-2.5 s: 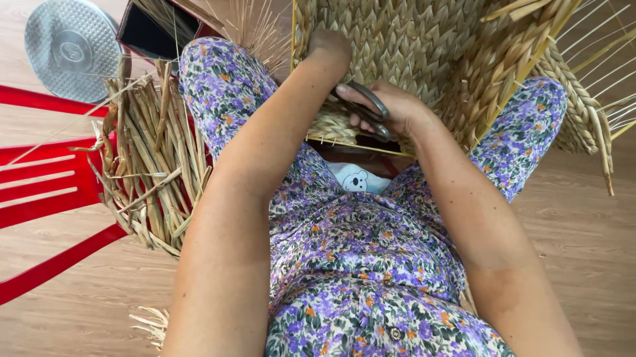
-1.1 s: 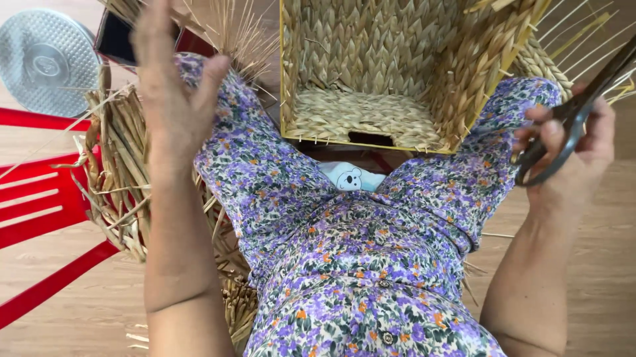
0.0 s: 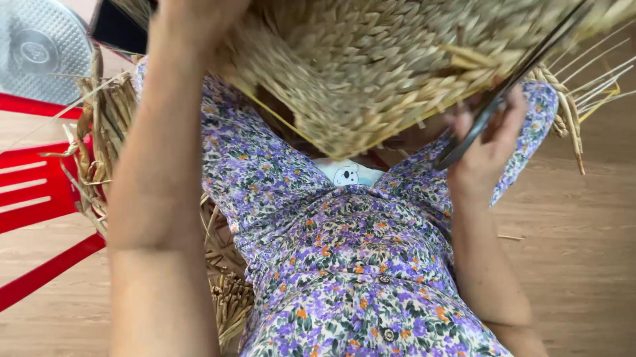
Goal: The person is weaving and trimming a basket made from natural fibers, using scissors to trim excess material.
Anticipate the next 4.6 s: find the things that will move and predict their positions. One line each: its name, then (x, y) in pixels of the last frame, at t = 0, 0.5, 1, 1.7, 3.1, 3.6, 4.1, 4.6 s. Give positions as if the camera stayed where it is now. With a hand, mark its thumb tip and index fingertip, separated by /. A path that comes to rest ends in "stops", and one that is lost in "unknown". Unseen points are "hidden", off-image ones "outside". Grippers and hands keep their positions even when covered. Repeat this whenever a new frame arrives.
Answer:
woven rectangular basket: (378, 60) (381, 48) (382, 53) (364, 49) stops
dark metal scissors: (502, 94) (398, 144) (446, 157) (434, 149) (498, 141) (504, 161) (504, 164) (499, 159)
right hand: (464, 112)/(503, 86) (382, 162)/(392, 133) (435, 173)/(446, 143) (428, 174)/(434, 135) (496, 173)/(508, 133) (507, 193)/(524, 155) (499, 195)/(519, 159) (497, 190)/(518, 152)

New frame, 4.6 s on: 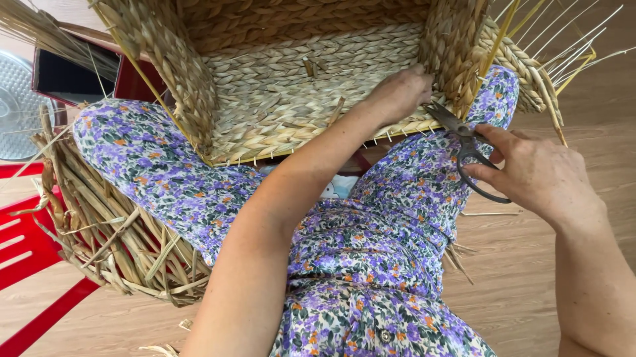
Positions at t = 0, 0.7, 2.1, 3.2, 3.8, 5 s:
dark metal scissors: (465, 139) (425, 109) (409, 120) (393, 133) (397, 136) (403, 137)
left hand: (428, 93)/(421, 90) (408, 75)/(404, 73) (380, 84)/(375, 81) (343, 100)/(341, 99) (345, 102)/(347, 100) (342, 97)/(341, 97)
right hand: (467, 171)/(483, 128) (415, 139)/(439, 107) (416, 142)/(421, 108) (400, 158)/(399, 119) (405, 153)/(397, 121) (406, 155)/(400, 125)

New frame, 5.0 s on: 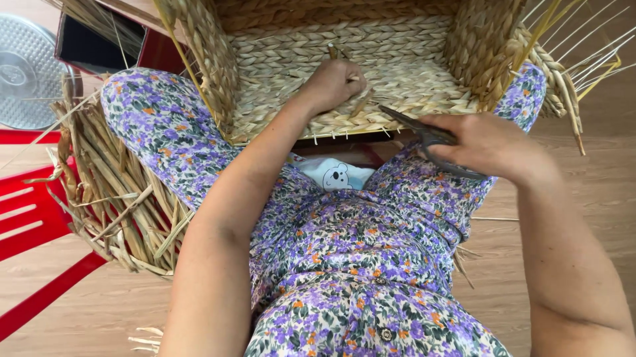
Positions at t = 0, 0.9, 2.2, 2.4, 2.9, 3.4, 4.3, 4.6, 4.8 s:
dark metal scissors: (427, 134) (439, 125) (398, 139) (398, 145) (351, 145) (367, 127) (327, 120) (302, 122) (299, 121)
small fiber offcuts: (354, 78) (386, 80) (311, 53) (297, 102) (291, 95) (306, 91) (284, 94) hidden hidden
left hand: (364, 89)/(363, 89) (394, 88)/(390, 83) (326, 71)/(321, 72) (307, 116)/(306, 106) (309, 102)/(304, 101) (314, 100)/(306, 93) (281, 96)/(280, 89) (266, 85)/(262, 76) (264, 87)/(261, 78)
right hand: (430, 153)/(424, 121) (444, 145)/(444, 110) (403, 163)/(395, 127) (399, 177)/(395, 135) (362, 167)/(349, 132) (372, 158)/(370, 116) (332, 148)/(331, 109) (304, 146)/(301, 109) (305, 138)/(295, 107)

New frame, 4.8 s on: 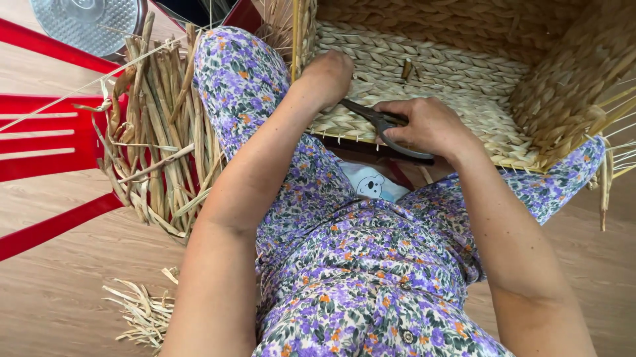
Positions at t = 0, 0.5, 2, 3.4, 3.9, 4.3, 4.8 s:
dark metal scissors: (382, 122) (407, 124) (386, 114) (425, 110) (393, 108) (390, 109) (424, 106)
left hand: (344, 80)/(342, 70) (347, 88)/(342, 77) (342, 71)/(340, 66) (367, 84)/(364, 70) (351, 71)/(353, 66) (351, 61)/(354, 50) (346, 65)/(347, 57)
right hand: (384, 140)/(379, 108) (407, 147)/(406, 114) (381, 137)/(384, 103) (420, 133)/(426, 101) (389, 128)/(394, 99) (394, 124)/(392, 99) (419, 127)/(427, 97)

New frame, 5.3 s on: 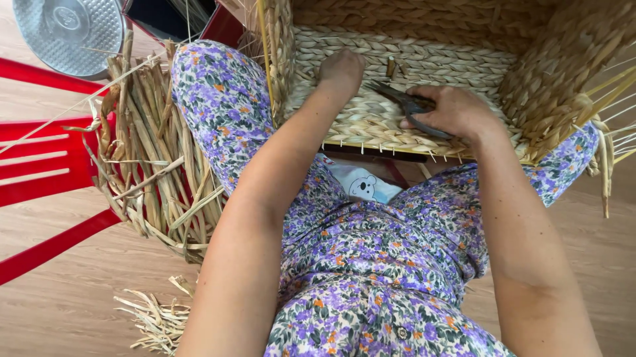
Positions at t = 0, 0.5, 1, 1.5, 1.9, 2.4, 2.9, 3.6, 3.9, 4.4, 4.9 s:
dark metal scissors: (407, 103) (396, 103) (430, 96) (440, 105) (437, 109) (372, 100) (346, 89) (473, 125) (595, 148) (625, 159) (576, 128)
small fiber offcuts: hidden hidden (350, 19) hidden hidden hidden hidden outside outside hidden hidden
left hand: (351, 71)/(353, 65) (357, 67)/(361, 59) (338, 23)/(342, 10) (381, 75)/(386, 70) (332, 32)/(332, 25) (320, 53)/(319, 45) (319, 48)/(320, 45) outside outside (246, 10)/outside (239, 14)/(231, 1)
right hand: (402, 127)/(412, 93) (400, 117)/(399, 94) (422, 112)/(434, 86) (432, 119)/(442, 99) (429, 122)/(441, 99) (371, 119)/(373, 92) (349, 102)/(348, 80) (465, 149)/(480, 116) (567, 162)/(590, 139) (602, 161)/(613, 145) (583, 136)/(565, 117)

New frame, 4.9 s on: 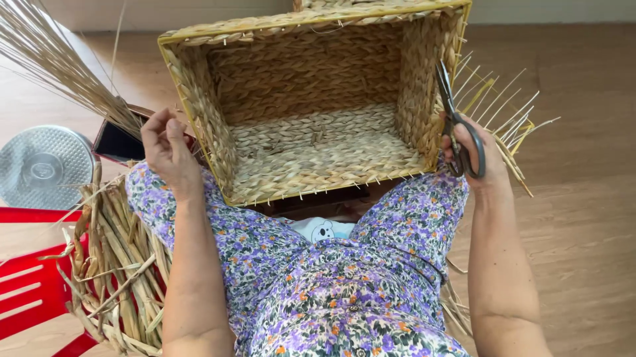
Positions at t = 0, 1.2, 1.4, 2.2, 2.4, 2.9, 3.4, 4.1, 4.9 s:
woven rectangular basket: (318, 104) (318, 102) (316, 101) (334, 100) (338, 73) (309, 104) (331, 67) (339, 92) (327, 76)
dark metal scissors: (453, 121) (448, 111) (453, 126) (489, 59) (551, 93) (507, 45) (527, 62) (493, 62) (466, 47)
left hand: (172, 119)/(166, 113) (184, 120)/(189, 117) (175, 120)/(183, 114) (195, 125)/(225, 127) (174, 128)/(205, 123) (89, 143)/(130, 105) (97, 51)/(94, 2) (184, 86)/(201, 78) (176, 108)/(199, 99)
right hand: (457, 125)/(446, 116) (442, 121)/(440, 110) (450, 143)/(445, 125) (481, 56)/(476, 45) (537, 59)/(531, 33) (552, 65)/(533, 38) (488, 78)/(472, 58) (488, 78)/(469, 53) (457, 62)/(455, 43)

